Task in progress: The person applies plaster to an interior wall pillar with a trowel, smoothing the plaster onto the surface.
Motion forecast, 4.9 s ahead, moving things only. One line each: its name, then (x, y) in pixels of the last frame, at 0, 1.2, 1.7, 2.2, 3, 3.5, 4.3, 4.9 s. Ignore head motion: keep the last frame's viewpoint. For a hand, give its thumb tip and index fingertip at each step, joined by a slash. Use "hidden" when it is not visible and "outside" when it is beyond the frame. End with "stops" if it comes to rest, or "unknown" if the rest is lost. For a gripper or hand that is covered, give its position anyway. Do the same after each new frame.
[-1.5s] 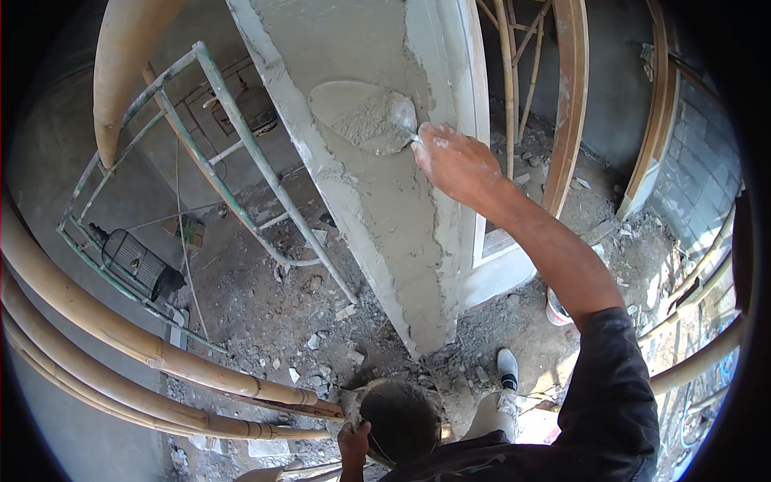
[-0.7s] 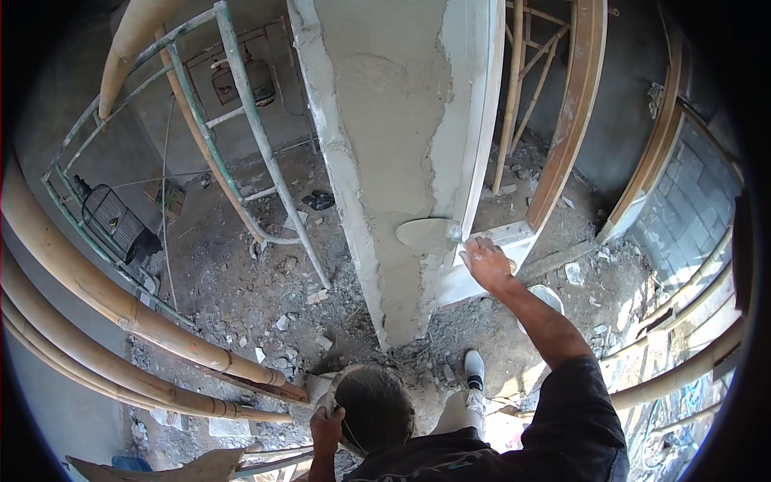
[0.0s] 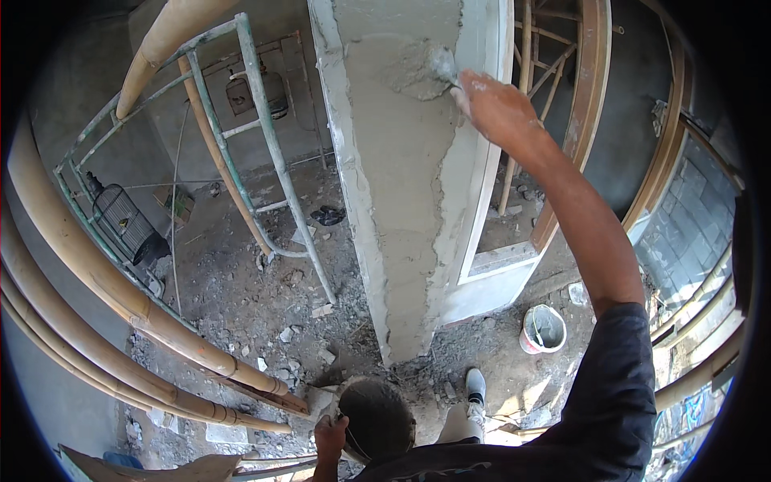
plastering trowel: (422, 69) (410, 326) (389, 379) (423, 390) (420, 395) (434, 391) (436, 337) (474, 356)
gray mortar bucket: (373, 418) (373, 400) (410, 383) (431, 371) (396, 382) (397, 385) (397, 385) (395, 396)
left hand: (346, 419)/(339, 423) (333, 401)/(330, 405) (372, 388)/(366, 395) (403, 381)/(396, 386) (368, 399)/(366, 405) (389, 411)/(387, 419) (393, 420)/(392, 426) (395, 418)/(393, 421)
right hand: (461, 91)/(472, 85) (435, 346)/(441, 332) (407, 407)/(407, 402) (430, 416)/(428, 411) (449, 414)/(447, 406) (465, 404)/(464, 393) (465, 346)/(469, 347) (472, 369)/(474, 359)

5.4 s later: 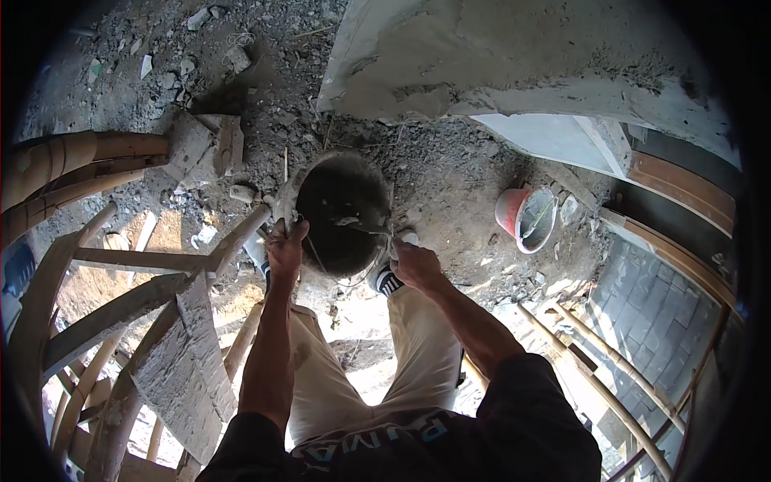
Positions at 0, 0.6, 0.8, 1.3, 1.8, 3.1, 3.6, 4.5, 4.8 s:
plastering trowel: (364, 227) (424, 148) (409, 118) (421, 102) (462, 91) (427, 109) (478, 90) (457, 209) (436, 193)
gray mortar bucket: (340, 216) (426, 209) (432, 203) (434, 196) stops
left hand: (308, 227)/(305, 224) (409, 203)/(398, 209) (410, 198)/(396, 202) (361, 248)/(346, 245) (297, 298)/(284, 294) (302, 327)/(287, 323) (273, 328)/(258, 323) (331, 265)/(314, 254) (411, 213)/(383, 198)
right hand: (393, 262)/(399, 242) (450, 194)/(461, 186) (444, 165)/(454, 152) (462, 149)/(471, 126) (506, 155)/(523, 135) (452, 155)/(464, 141) (521, 159)/(530, 133) (455, 249)/(462, 250) (427, 215)/(431, 214)

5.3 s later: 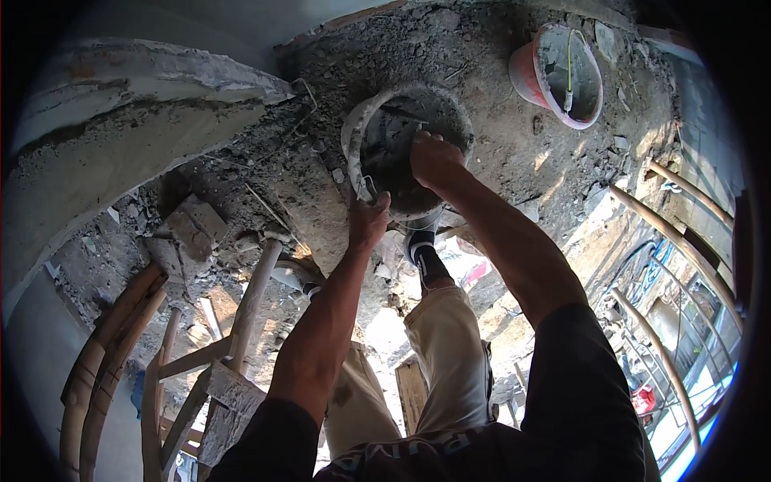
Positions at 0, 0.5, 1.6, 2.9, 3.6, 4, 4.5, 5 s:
plastering trowel: (410, 122) (420, 137) (408, 176) (417, 181) (357, 190) (380, 112) (285, 80) (222, 84)
gray mortar bucket: (407, 149) (413, 156) (417, 160) (423, 156) (402, 171) stops
left hand: (385, 195)/(371, 185) (392, 202)/(372, 188) (399, 209)/(364, 181) (397, 196)/(373, 184) (317, 313)/(306, 300) (256, 356)/(237, 339) (230, 429)/(214, 427) (249, 435)/(234, 438)
right hand: (424, 174)/(424, 170) (426, 176)/(436, 168) (424, 201)/(420, 192) (497, 229)/(489, 194) (427, 231)/(431, 197) (403, 133)/(393, 110) (352, 89)/(334, 68) (301, 90)/(292, 51)

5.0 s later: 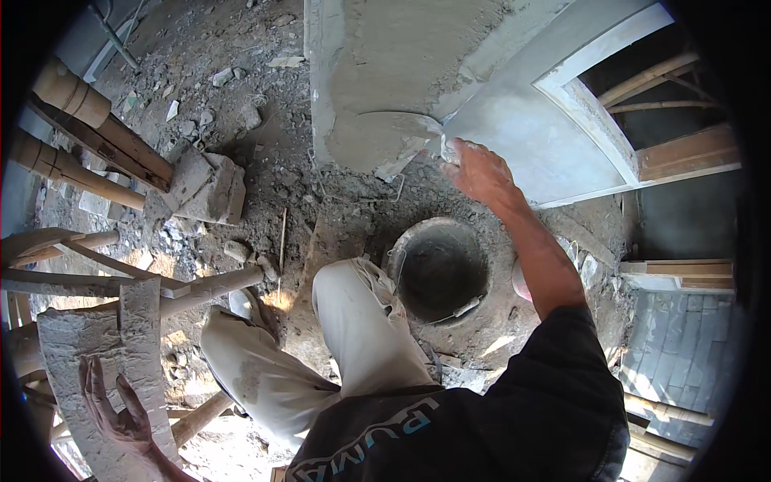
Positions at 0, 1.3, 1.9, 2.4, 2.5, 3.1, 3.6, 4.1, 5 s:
plastering trowel: (412, 124) (374, 168) (392, 158) (420, 106) (417, 118) (395, 181) (405, 164) (424, 130) (399, 175)
left hand: (110, 380)/(91, 361) (57, 350)/(32, 342) stops
right hand: (446, 168)/(454, 148) (388, 190)/(398, 181) (410, 186)/(418, 176) (442, 159)/(454, 144) (438, 172)/(448, 156) (425, 210)/(423, 200) (431, 203)/(434, 186) (452, 173)/(461, 157) (413, 199)/(423, 186)

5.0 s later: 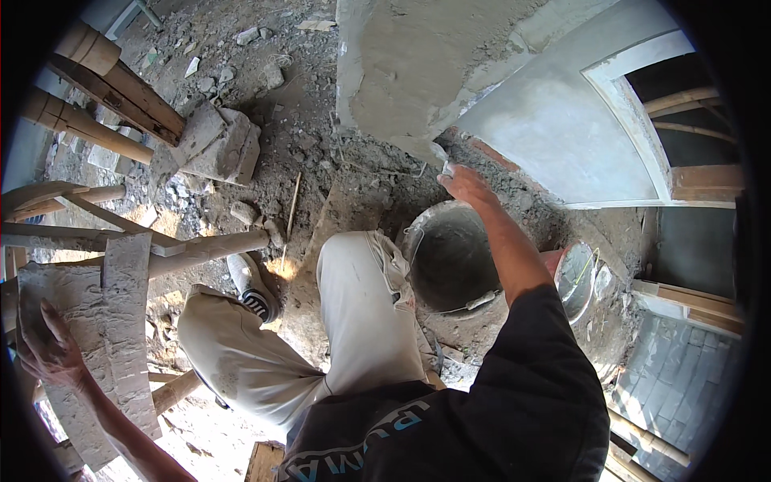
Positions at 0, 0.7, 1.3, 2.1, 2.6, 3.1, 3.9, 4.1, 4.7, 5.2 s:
plastering trowel: (426, 151) (444, 165) (428, 168) (421, 169) (397, 178) (383, 188) (424, 146) (418, 146) (431, 143) (410, 142)
right hand: (439, 178)/(451, 166) (452, 198)/(463, 192) (423, 197)/(433, 203) (413, 194)/(415, 203) (407, 221)/(420, 215) (406, 223)/(416, 207) (438, 175)/(449, 164) (433, 173)/(444, 162) (458, 183)/(468, 167) (426, 172)/(433, 159)

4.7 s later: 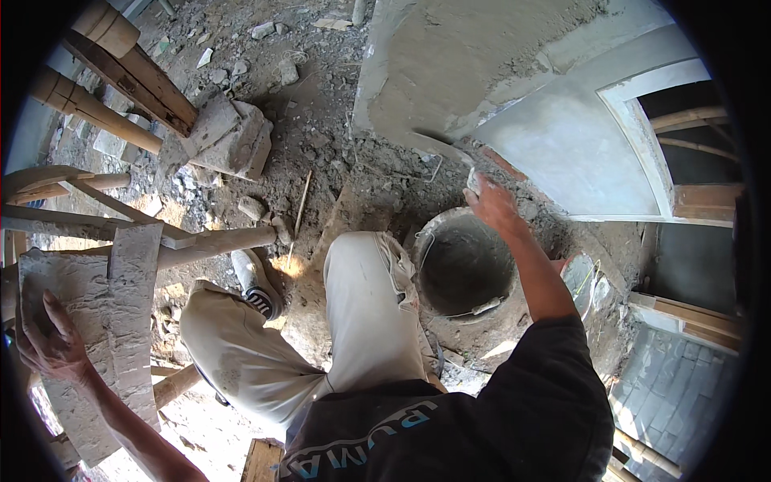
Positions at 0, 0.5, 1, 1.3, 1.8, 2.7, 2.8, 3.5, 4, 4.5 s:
plastering trowel: (446, 149) (424, 146) (449, 149) (446, 129) (401, 137) (433, 147) (427, 161) (404, 180) (410, 170) (392, 161)
right hand: (470, 191)/(480, 175) (438, 177)/(445, 165) (464, 184)/(467, 174) (467, 176)/(477, 160) (419, 167)/(427, 158) (455, 183)/(467, 168) (450, 189)/(461, 176) (431, 188)/(435, 193) (432, 185)/(436, 183) (414, 175)/(421, 184)

